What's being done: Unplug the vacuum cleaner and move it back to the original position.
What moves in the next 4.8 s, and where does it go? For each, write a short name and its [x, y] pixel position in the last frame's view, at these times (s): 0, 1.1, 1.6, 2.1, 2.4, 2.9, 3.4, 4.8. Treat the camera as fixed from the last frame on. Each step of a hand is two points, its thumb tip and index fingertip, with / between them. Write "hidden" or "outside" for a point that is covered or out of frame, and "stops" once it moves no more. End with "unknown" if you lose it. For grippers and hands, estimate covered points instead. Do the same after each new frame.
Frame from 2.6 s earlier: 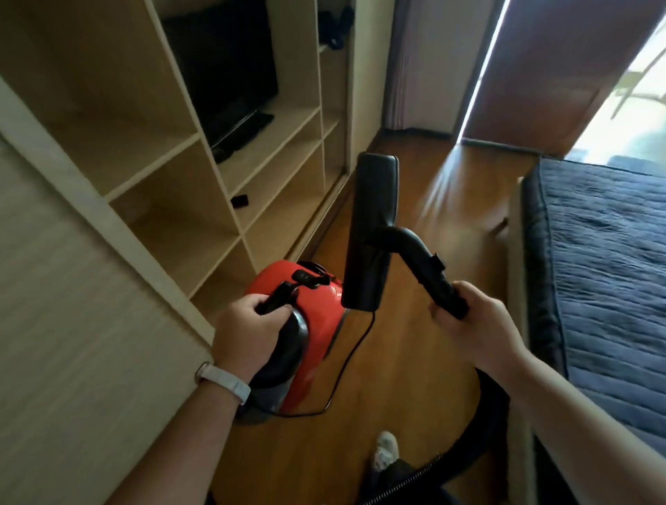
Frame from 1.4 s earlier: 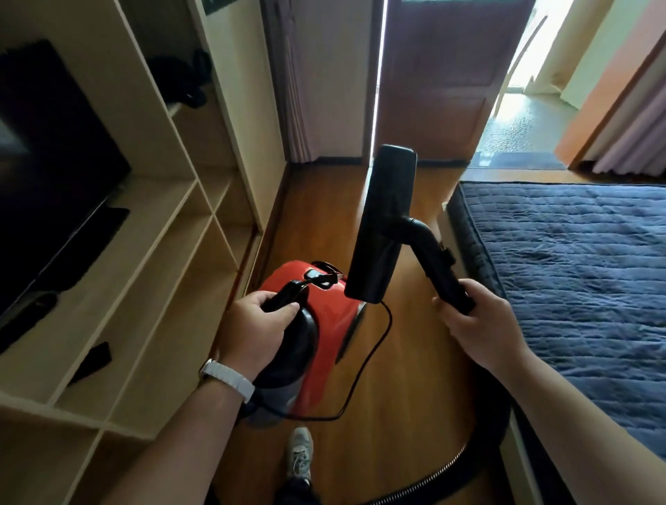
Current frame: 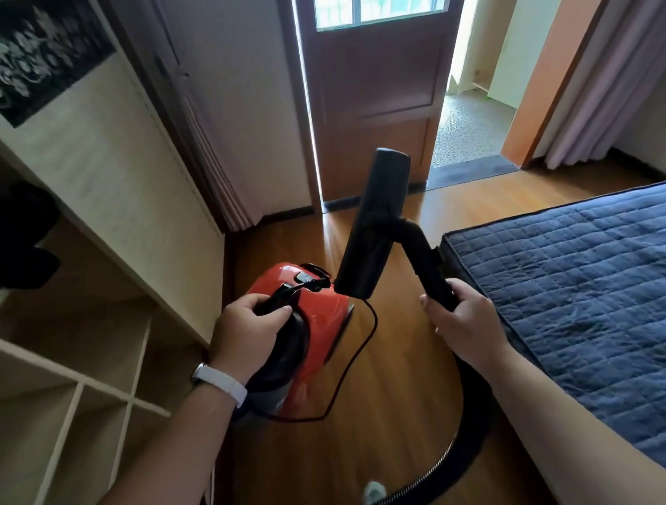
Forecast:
red canister vacuum cleaner: [295, 335] [308, 150] [339, 119] [361, 94] [377, 86] [407, 67] [454, 63] [611, 44]
black vacuum nozzle with hose: [379, 227] [359, 94] [388, 73] [413, 52] [428, 49] [461, 38] [514, 39] outside
black power cord with plug: [351, 362] [331, 167] [357, 133] [380, 107] [392, 95] [418, 77] [465, 74] [618, 54]
left hand: [288, 304]/[281, 304] [307, 138]/[304, 139] [340, 109]/[338, 109] [363, 85]/[361, 87] [382, 79]/[380, 79] [413, 61]/[411, 62] [461, 57]/[459, 58] [618, 38]/[614, 40]
right hand: [423, 298]/[427, 295] [383, 143]/[385, 143] [401, 114]/[403, 113] [424, 89]/[427, 89] [434, 79]/[437, 81] [455, 66]/[456, 67] [504, 67]/[505, 68] [665, 49]/outside

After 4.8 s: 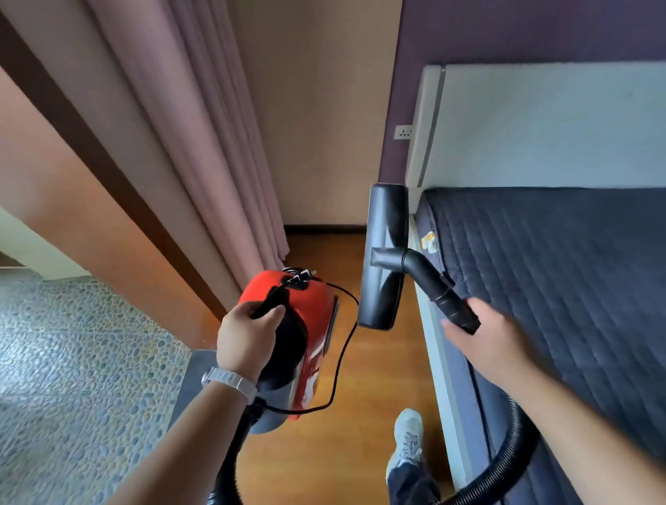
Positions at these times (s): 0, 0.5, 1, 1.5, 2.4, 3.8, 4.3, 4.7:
red canister vacuum cleaner: [291, 342] [346, 243] [317, 213] [307, 216] [323, 261] [334, 267] stops
black vacuum nozzle with hose: [387, 258] [398, 167] [355, 173] [332, 200] [345, 257] [359, 263] stops
black power cord with plug: [340, 359] [388, 252] [348, 213] [338, 225] [321, 242] [319, 253] [316, 246] [319, 246]
left hand: [280, 307]/[278, 314] [331, 223]/[332, 233] [308, 197]/[307, 208] [303, 206]/[303, 221] [327, 258]/[322, 260] [327, 260]/[328, 263] [317, 254]/[319, 255] [325, 249]/[327, 250]
right hand: [446, 322]/[465, 331] [444, 208]/[458, 208] [398, 188]/[410, 183] [361, 196]/[363, 191] [359, 243]/[351, 242] [341, 253]/[339, 250] [330, 263]/[329, 261] [333, 255]/[332, 258]

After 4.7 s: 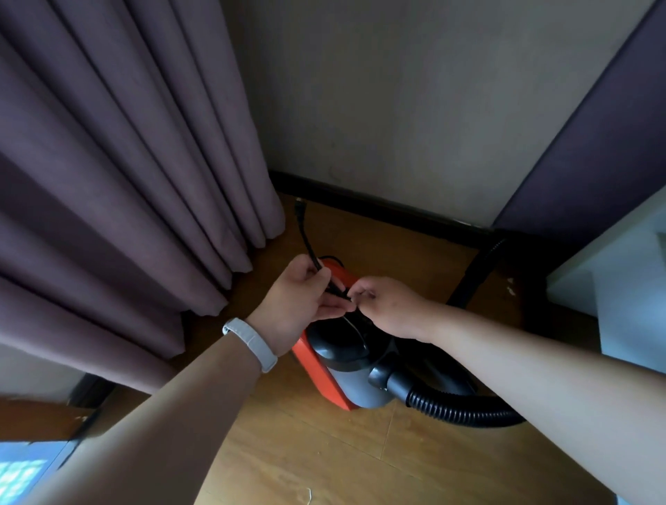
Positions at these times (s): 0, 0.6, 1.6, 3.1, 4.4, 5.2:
red canister vacuum cleaner: [341, 344] [337, 336] [389, 383] [368, 414] [375, 423] [379, 387]
black power cord with plug: [311, 250] [288, 208] [297, 288] [284, 339] [276, 360] [252, 372]
left hand: [324, 268]/[328, 275] [286, 230]/[300, 221] [292, 296]/[303, 296] [276, 393]/[276, 369] [285, 344]/[279, 348] [259, 351]/[266, 364]
right hand: [351, 294]/[346, 299] [332, 316]/[338, 295] [413, 373]/[413, 363] [392, 382]/[407, 374] [396, 382]/[407, 380] [422, 339]/[452, 340]

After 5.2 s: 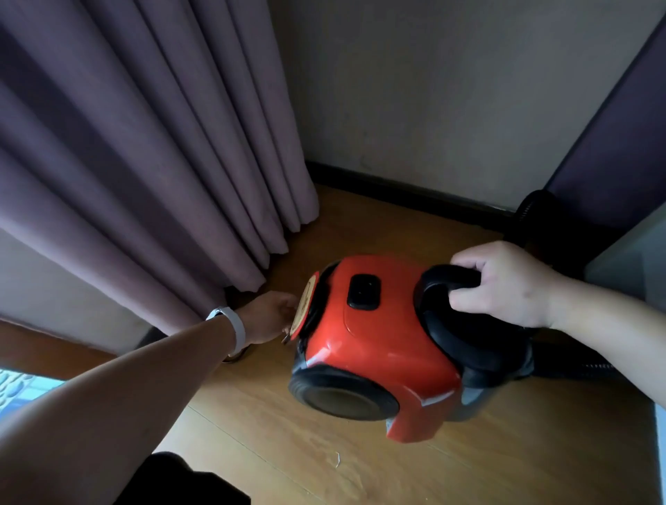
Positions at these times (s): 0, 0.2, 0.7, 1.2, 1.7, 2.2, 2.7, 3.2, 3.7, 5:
red canister vacuum cleaner: [406, 338] [409, 316] [414, 329] [424, 319] [405, 355] [420, 331] [432, 309] [431, 315] [419, 331] [430, 293]
black power cord with plug: [288, 333] [275, 329] [309, 314] [313, 297] [309, 288] [320, 302] [322, 291] [326, 300] [326, 302] [311, 324]
left hand: [294, 316]/[301, 327] [297, 301]/[301, 314] [319, 313]/[297, 320] [324, 299]/[328, 308] [325, 306]/[319, 300] [310, 277]/[316, 281] [311, 311]/[316, 321] [336, 297]/[325, 297] [339, 323]/[333, 306] [315, 311]/[330, 305]
right hand: [448, 298]/[477, 296] [450, 278]/[483, 276] [443, 282]/[470, 285] [446, 277]/[477, 282] [439, 315]/[458, 307] [457, 284]/[468, 277] [476, 260]/[499, 265] [458, 269]/[483, 273] [451, 300]/[472, 295] [464, 258]/[488, 262]

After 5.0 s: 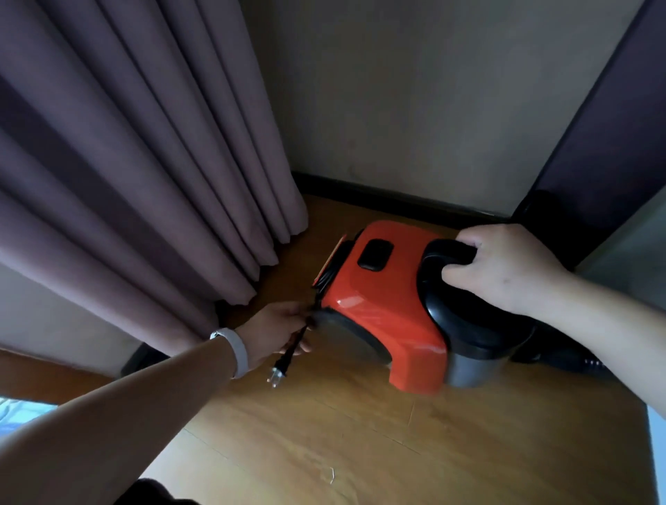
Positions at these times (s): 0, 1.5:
red canister vacuum cleaner: [414, 302] [402, 336]
black power cord with plug: [299, 336] [336, 351]
left hand: [303, 323]/[317, 317] [328, 380]/[330, 375]
right hand: [446, 265]/[470, 269] [403, 316]/[419, 315]

